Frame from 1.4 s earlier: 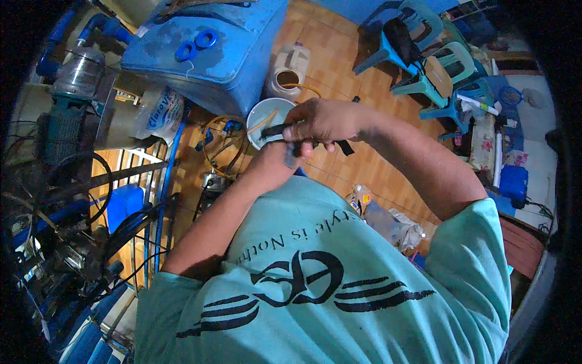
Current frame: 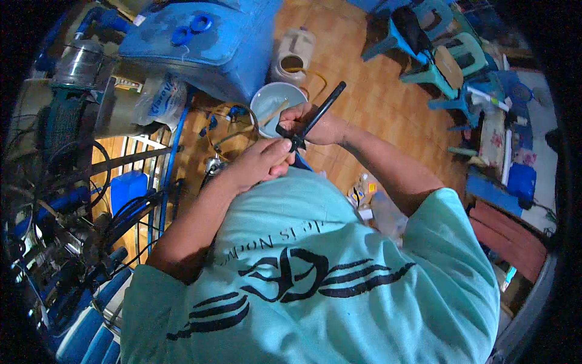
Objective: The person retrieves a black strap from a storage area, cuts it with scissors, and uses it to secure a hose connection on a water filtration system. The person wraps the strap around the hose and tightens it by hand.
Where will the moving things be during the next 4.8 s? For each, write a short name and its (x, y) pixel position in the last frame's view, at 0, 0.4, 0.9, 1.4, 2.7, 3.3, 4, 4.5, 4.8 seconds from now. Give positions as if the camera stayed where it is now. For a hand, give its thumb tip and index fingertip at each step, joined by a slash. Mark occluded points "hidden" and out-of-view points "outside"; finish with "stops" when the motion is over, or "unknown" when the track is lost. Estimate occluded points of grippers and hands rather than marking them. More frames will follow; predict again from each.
black and yellow joined hose: (318, 115) (321, 109) (320, 96) (309, 99) (308, 102) (321, 115) (313, 120) (223, 70) (62, 70)
black rubber strap: (286, 133) (285, 128) (301, 131) (301, 139) (304, 152) (275, 134) (257, 132) (150, 140) (54, 169)
left hand: (290, 142)/(292, 162) (293, 141)/(288, 161) (290, 133)/(289, 125) (283, 133)/(281, 119) (281, 136)/(283, 145) (286, 147)/(281, 167) (265, 144)/(258, 167) (131, 139)/(171, 146) (38, 175)/(68, 173)
right hand: (282, 133)/(288, 135) (291, 114)/(296, 110) (293, 108)/(293, 123) (306, 148)/(304, 149) (317, 173)/(330, 181) (280, 128)/(280, 125) (278, 142)/(255, 106) (174, 131)/(129, 124) (60, 167)/(61, 159)

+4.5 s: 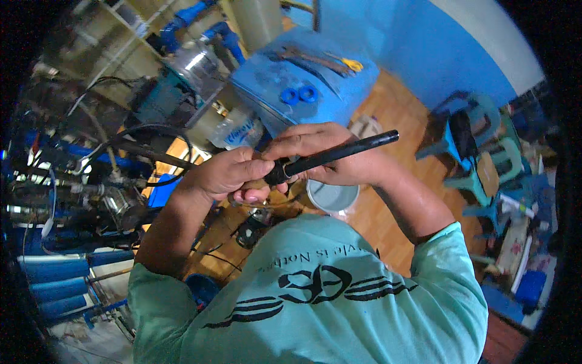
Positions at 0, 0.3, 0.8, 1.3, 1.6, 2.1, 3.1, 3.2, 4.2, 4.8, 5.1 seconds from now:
black and yellow joined hose: (336, 153) (241, 83) (76, 84) (64, 106) (59, 111) (76, 113) (148, 115) (164, 125) (257, 184) (248, 198) (270, 196)
black rubber strap: (276, 172) (189, 142) (117, 156) (86, 167) (84, 178) (92, 177) (158, 186) (174, 182) (210, 217) (246, 201) (273, 212)
left hand: (265, 164)/(278, 182) (170, 133)/(196, 152) (90, 156)/(84, 145) (76, 177)/(59, 172) (73, 179)/(59, 172) (90, 179)/(86, 173) (136, 166)/(140, 167) (153, 175)/(156, 177) (228, 228)/(227, 226) (254, 209)/(242, 212) (264, 206)/(256, 205)
right hand: (296, 176)/(273, 156) (201, 146)/(202, 140) (87, 142)/(94, 132) (92, 166)/(111, 160) (90, 190)/(108, 183) (94, 200)/(113, 187) (189, 211)/(198, 198) (205, 196)/(212, 183) (215, 189)/(205, 179) (249, 203)/(256, 197) (271, 200)/(280, 201)

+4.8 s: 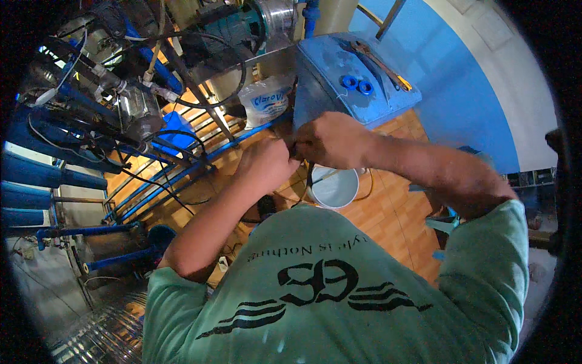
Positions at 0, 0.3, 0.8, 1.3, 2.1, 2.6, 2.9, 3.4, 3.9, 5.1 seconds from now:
black and yellow joined hose: (293, 147) (316, 154) (357, 157) (366, 135) (333, 99) (339, 101) (338, 114) (360, 167) (327, 183) (355, 181)
black rubber strap: (295, 148) (315, 169) (331, 174) (329, 150) (308, 106) (316, 107) (323, 120) (330, 165) (328, 184) (332, 193)
yellow-handled scissors: (401, 81) (401, 81) (401, 81) (401, 81) (405, 70) (408, 63) (360, 92) (337, 145) (332, 171) (349, 191)
left hand: (295, 160)/(279, 160) (307, 161)/(297, 158) (325, 168)/(330, 158) (316, 137)/(324, 126) (307, 108)/(307, 99) (313, 108)/(314, 99) (317, 120)/(321, 110) (325, 169)/(317, 161) (321, 187)/(311, 185) (328, 194)/(329, 188)
right hand: (305, 148)/(309, 146) (321, 155)/(325, 161) (335, 166)/(336, 175) (329, 136)/(332, 146) (390, 68)/(390, 65) (406, 77)/(405, 72) (357, 110)/(357, 104) (338, 157)/(342, 156) (334, 181)/(339, 183) (339, 192)/(337, 197)

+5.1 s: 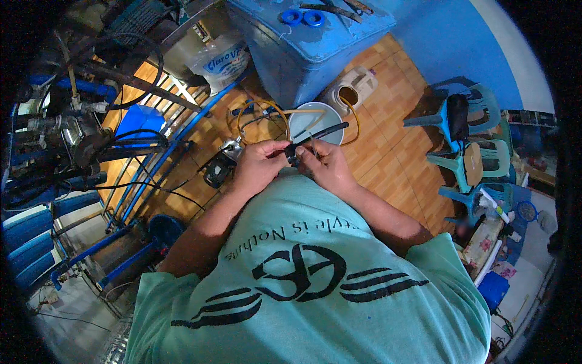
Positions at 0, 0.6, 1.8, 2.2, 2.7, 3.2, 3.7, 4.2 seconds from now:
black and yellow joined hose: (319, 134) (318, 131) (308, 112) (314, 115) (318, 123) (321, 123) (312, 118) (289, 117)
black rubber strap: (292, 155) (287, 154) (273, 139) (277, 141) (280, 148) (281, 149) (274, 147) (262, 151)
yellow-handled scissors: (312, 148) (310, 150) (283, 152) (300, 138) (299, 147) (299, 152) hidden hidden
left hand: (287, 156)/(289, 148) (285, 155)/(286, 146) (272, 144)/(275, 133) (274, 142)/(279, 136) (279, 151)/(284, 138) (281, 154)/(286, 138) (272, 152)/(278, 148) (258, 154)/(263, 159)
right hand: (299, 152)/(299, 158) (294, 153)/(292, 159) (288, 153)/(292, 145) (308, 148)/(303, 138) (304, 154)/(303, 147) (308, 161)/(301, 152) (310, 158)/(308, 154) (288, 158)/(286, 155)

